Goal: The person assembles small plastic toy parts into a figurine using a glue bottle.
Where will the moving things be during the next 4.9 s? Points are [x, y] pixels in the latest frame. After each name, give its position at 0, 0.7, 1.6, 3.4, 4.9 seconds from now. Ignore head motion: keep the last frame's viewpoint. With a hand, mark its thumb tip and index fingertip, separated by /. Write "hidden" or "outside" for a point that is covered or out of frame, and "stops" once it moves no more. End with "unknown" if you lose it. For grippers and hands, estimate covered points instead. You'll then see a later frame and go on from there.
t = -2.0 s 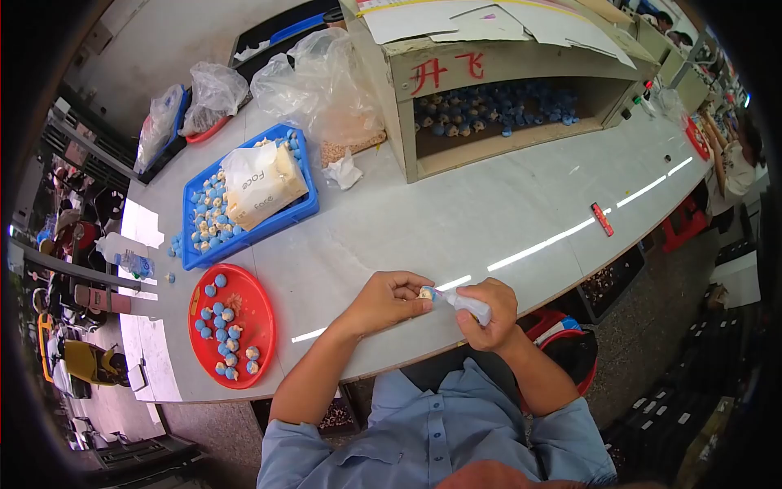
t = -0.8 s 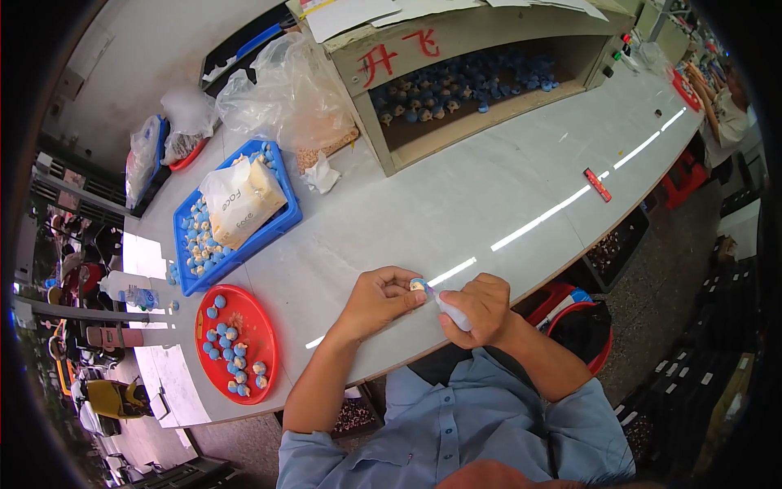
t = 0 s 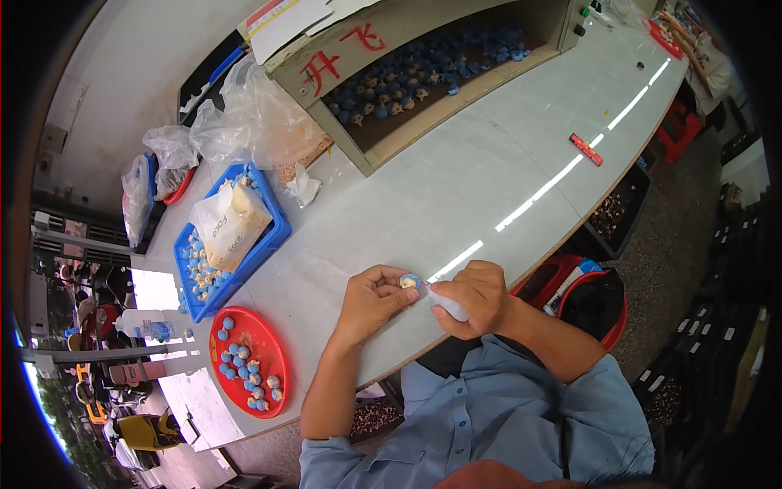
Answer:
small translucent glue bottle: [448, 304] [447, 304] [476, 271] [558, 179] [558, 179]
blue and cream figurine head: [409, 282] [411, 283] [408, 280] [432, 276] [420, 265]
left hand: [416, 289]/[409, 276] [416, 290]/[411, 276] [413, 287]/[409, 273] [442, 283]/[438, 266] [399, 263]/[419, 255]
right hand: [442, 301]/[443, 287] [440, 301]/[440, 286] [465, 275]/[472, 254] [447, 288]/[442, 269] [438, 136]/[433, 126]

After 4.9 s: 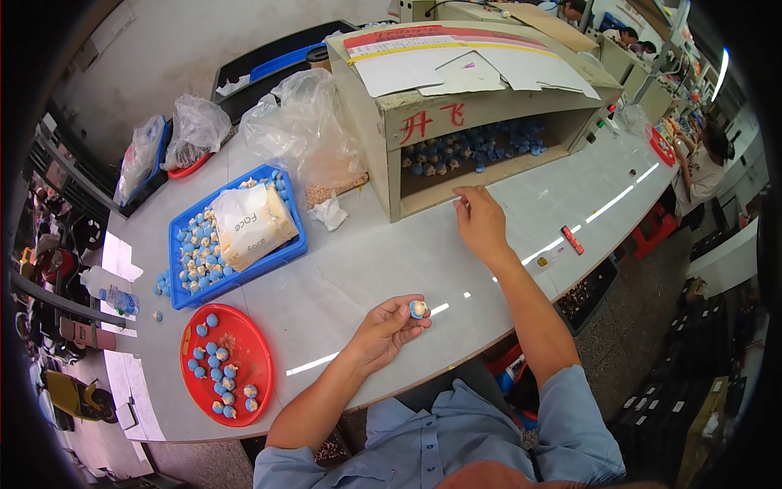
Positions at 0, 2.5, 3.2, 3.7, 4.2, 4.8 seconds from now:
blue and cream figurine head: [419, 309] [404, 294] [423, 312] stops
small blue plastic hair piece: hidden [456, 281] [426, 310] stops
left hand: [403, 304]/[419, 300] [393, 292]/[405, 287] [412, 309]/[422, 303] [415, 312]/[423, 306] [416, 314]/[422, 311] [425, 317]/[429, 305]
right hand: [456, 204]/[455, 194] [462, 289]/[455, 275] [427, 322]/[423, 299] [427, 322]/[423, 302] [427, 326]/[423, 305] [431, 320]/[426, 301]

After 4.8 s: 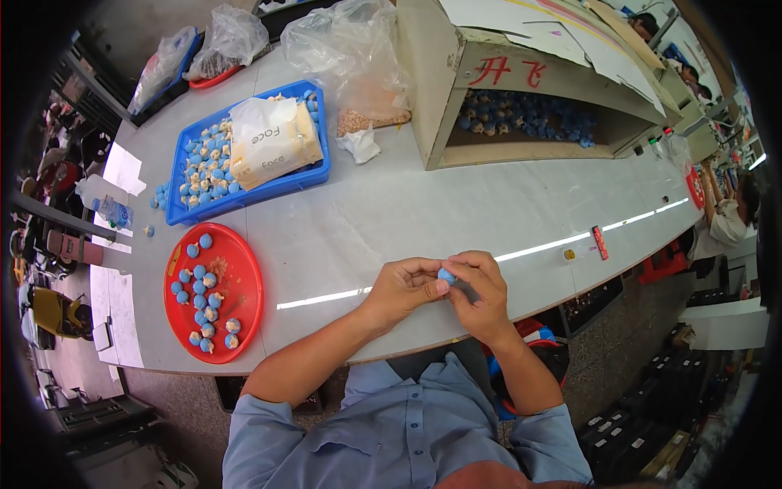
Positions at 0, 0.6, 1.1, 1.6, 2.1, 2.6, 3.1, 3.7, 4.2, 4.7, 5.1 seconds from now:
blue and cream figurine head: [445, 278] [443, 278] [441, 282] [443, 290] [442, 299] [444, 301] [441, 299] [449, 311] [454, 318] stops
small blue plastic hair piece: [447, 276] [444, 275] [440, 279] [441, 284] hidden hidden hidden [449, 310] [454, 318] stops
left hand: [444, 280]/[450, 269] [442, 282]/[443, 268] [439, 286]/[443, 274] [439, 286]/[445, 282] [440, 291]/[442, 291] [441, 292]/[442, 295] [439, 292]/[441, 291] [447, 317]/[450, 298] [456, 327]/[453, 310] unknown
right hand: [448, 285]/[450, 263] [451, 276]/[450, 269] [448, 281]/[448, 277] [449, 278]/[450, 290] [447, 280]/[453, 299] [448, 282]/[457, 302] [446, 281]/[453, 298] [451, 316]/[458, 301] [455, 322]/[460, 311] stops

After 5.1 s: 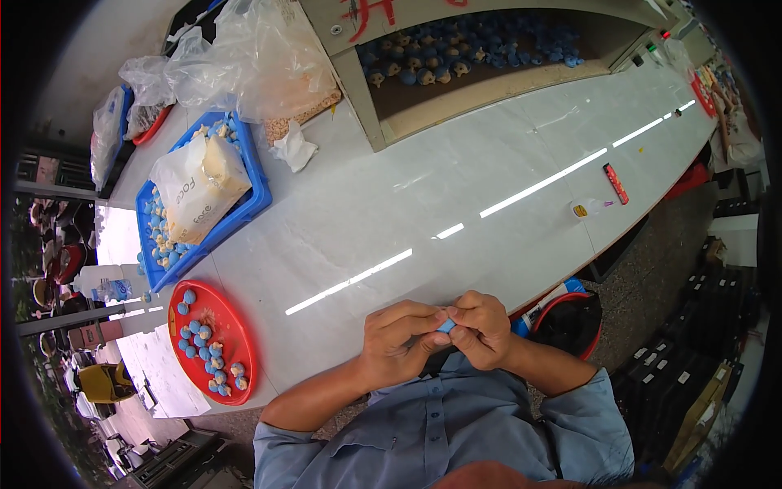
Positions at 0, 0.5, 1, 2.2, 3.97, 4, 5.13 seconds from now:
blue and cream figurine head: [446, 325] [445, 325] [445, 326] [434, 308] [424, 291] [424, 291] [430, 283]
small blue plastic hair piece: [446, 325] [445, 325] [445, 326] [434, 306] [426, 290] [425, 290] [431, 282]
left hand: [450, 333]/[444, 318] [449, 333]/[443, 319] [449, 334]/[443, 318] [433, 316]/[434, 292] [415, 289]/[415, 282] [416, 289]/[416, 281] [420, 273]/[421, 266]
right hand: [450, 326]/[451, 317] [450, 326]/[451, 319] [450, 326]/[451, 318] [445, 312]/[442, 295] [436, 289]/[432, 280] [436, 289]/[432, 282] [441, 277]/[431, 272]

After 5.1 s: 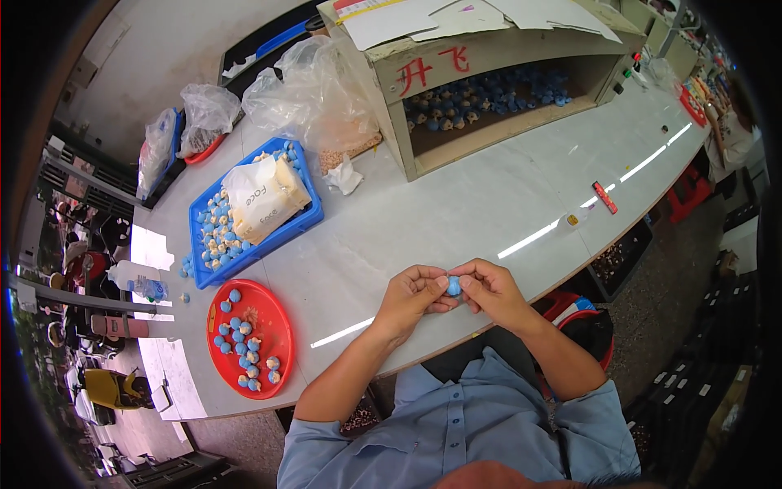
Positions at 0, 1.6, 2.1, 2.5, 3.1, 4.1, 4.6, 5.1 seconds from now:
left hand: [445, 276]/[446, 275] [459, 301]/[458, 276] [462, 300]/[459, 278] [461, 299]/[455, 277] [450, 288]/[450, 279] stops
right hand: [462, 279]/[454, 276] [467, 295]/[462, 280] [469, 295]/[467, 278] [468, 290]/[464, 275] [465, 285]/[459, 273] [463, 283]/[461, 281] [460, 288]/[461, 286] [462, 281]/[461, 280]

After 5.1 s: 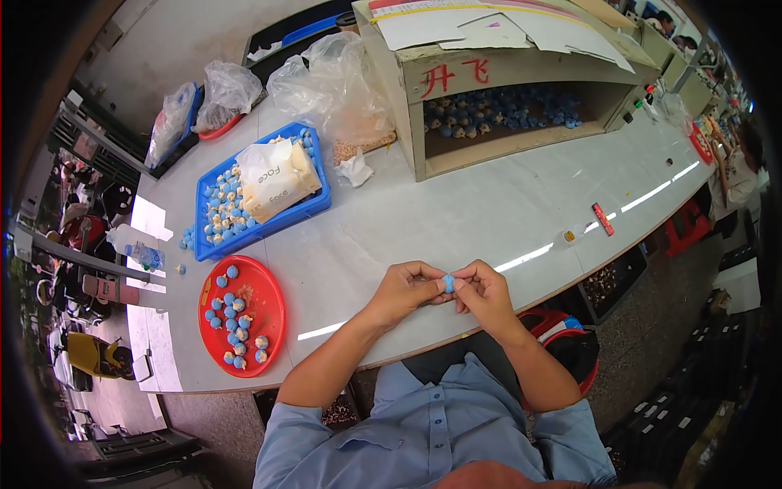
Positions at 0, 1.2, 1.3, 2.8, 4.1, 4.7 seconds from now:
blue and cream figurine head: [448, 285] [455, 284] [455, 283] hidden [439, 263] [416, 243]
small blue plastic hair piece: [450, 282] [454, 281] [454, 280] hidden [435, 263] [411, 241]
left hand: [444, 284]/[444, 280] [458, 296]/[455, 270] [460, 300]/[456, 272] [424, 263]/[415, 259] [444, 275]/[444, 251] [413, 242]/[414, 230]
right hand: [457, 283]/[456, 281] [462, 281]/[460, 280] [465, 277]/[462, 284] [449, 283]/[449, 285] [455, 248]/[442, 264] [668, 274]/[622, 173]

